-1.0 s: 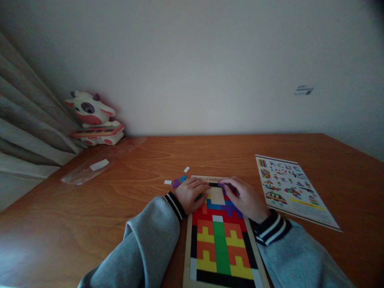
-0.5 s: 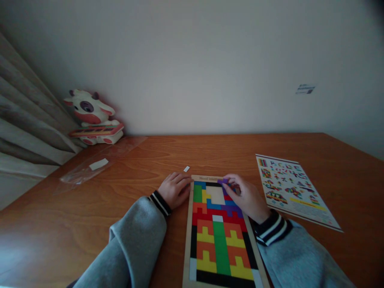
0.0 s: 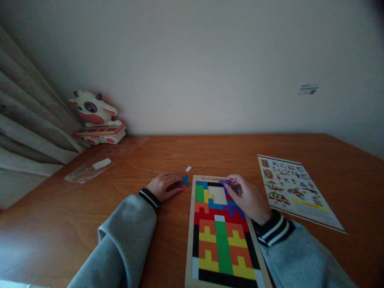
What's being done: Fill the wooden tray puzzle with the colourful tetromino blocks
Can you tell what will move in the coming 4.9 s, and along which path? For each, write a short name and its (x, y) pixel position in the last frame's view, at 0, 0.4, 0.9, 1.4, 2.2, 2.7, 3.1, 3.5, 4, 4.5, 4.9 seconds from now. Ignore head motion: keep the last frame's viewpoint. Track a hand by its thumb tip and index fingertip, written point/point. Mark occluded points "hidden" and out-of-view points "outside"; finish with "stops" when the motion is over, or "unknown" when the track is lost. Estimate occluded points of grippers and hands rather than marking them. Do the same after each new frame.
blue tetromino block: (186, 181) (187, 181) (188, 187) (189, 183) (186, 186) (192, 180) (218, 200) (222, 200) (221, 203) (218, 203) (214, 202)
left hand: (181, 190)/(183, 180) (184, 187)/(188, 176) (185, 188)/(190, 183) (184, 185)/(188, 181) (185, 188)/(187, 182) (192, 184)/(191, 176) (225, 207)/(222, 199) (220, 216)/(222, 205) (217, 214)/(222, 206) (212, 208)/(217, 200) (173, 193)/(175, 182)

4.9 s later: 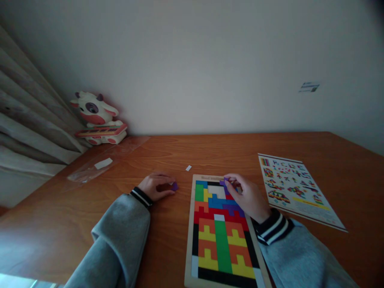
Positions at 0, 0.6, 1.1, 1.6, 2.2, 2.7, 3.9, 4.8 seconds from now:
purple tetromino block: (224, 183) (221, 192) (223, 194) (223, 197) stops
purple tetromino block: (175, 187) (181, 186) (183, 186) (183, 187) (208, 191) (220, 189) stops
left hand: (173, 192)/(175, 181) (181, 188)/(184, 182) (183, 190)/(187, 183) (186, 192)/(188, 184) (206, 188)/(205, 189) (189, 189)/(192, 183) (215, 194)/(214, 193) (191, 171)/(190, 169)
right hand: (227, 182)/(224, 178) (223, 188)/(220, 185) (224, 190)/(220, 188) (229, 180)/(227, 180) (215, 194)/(212, 190) (223, 185)/(221, 184) (220, 189)/(218, 185) (222, 186)/(220, 185)

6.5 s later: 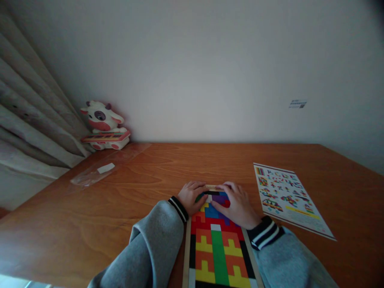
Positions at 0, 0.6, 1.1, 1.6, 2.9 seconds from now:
wooden puzzle tray: (217, 237) (218, 240) (208, 210) (209, 200) (165, 192)
set of colourful tetromino blocks: (217, 237) (218, 240) (208, 210) (209, 200) hidden
left hand: (207, 196)/(210, 190) (210, 209)/(210, 189) (191, 195)/(188, 179) (186, 216)/(188, 182) (155, 179)/(153, 178)
right hand: (214, 200)/(217, 187) (220, 191)/(225, 183) (228, 185)/(230, 184) (237, 183)/(233, 186) (166, 203)/(166, 191)

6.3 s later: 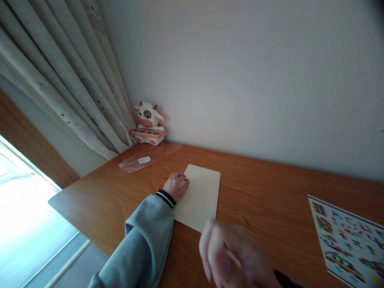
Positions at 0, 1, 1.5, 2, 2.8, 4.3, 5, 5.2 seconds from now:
wooden puzzle tray: (197, 196) (211, 188) (255, 194) (245, 176) (259, 206) (250, 218) stops
left hand: (189, 181)/(188, 183) (187, 173)/(188, 168) (254, 242)/(253, 214) (232, 204)/(236, 192) outside/(247, 286) (227, 195)/(227, 190) (221, 197)/(220, 191) (224, 198)/(222, 192)
right hand: (221, 270)/(210, 264) (243, 194)/(240, 186) (287, 201)/(281, 190) (270, 203)/(262, 207) (279, 207)/(276, 208) (268, 209)/(269, 206) (267, 213)/(268, 206) (268, 213)/(267, 207)

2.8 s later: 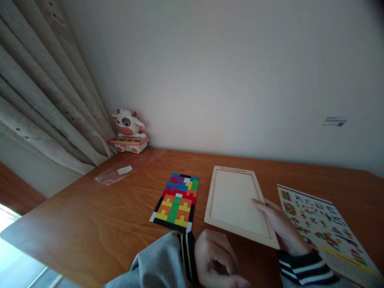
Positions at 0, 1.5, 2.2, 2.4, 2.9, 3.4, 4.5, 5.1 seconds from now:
wooden puzzle tray: (236, 202) (230, 216) (229, 213) (229, 214) (231, 217) (229, 217) stops
left hand: outside/(224, 282) (207, 195)/(208, 191) (203, 198)/(201, 193) (205, 199)/(203, 193) (209, 201)/(207, 197) (209, 200)/(207, 193) (195, 220)/(196, 198) (190, 204)/(191, 191)
right hand: (252, 200)/(250, 202) (245, 204)/(247, 200) (244, 208)/(246, 201) stops

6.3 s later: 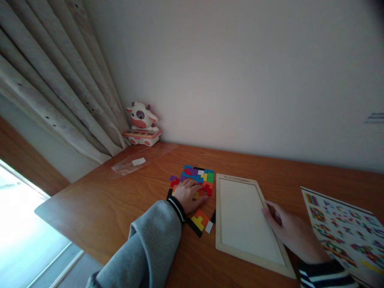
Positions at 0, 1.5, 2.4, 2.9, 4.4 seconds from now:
yellow T-shaped block: (199, 197) (225, 212) (234, 214) (229, 225) (229, 240)
red tetromino block: hidden hidden (209, 190) (211, 193) (222, 212)
left hand: (207, 196)/(203, 188) (226, 200)/(226, 200) (206, 192)/(208, 189) (207, 194)/(210, 191) (227, 218)/(228, 207)
right hand: (264, 210)/(264, 204) (232, 221)/(228, 218) (238, 216)/(234, 211) (232, 227)/(227, 222) (232, 225)/(229, 213)

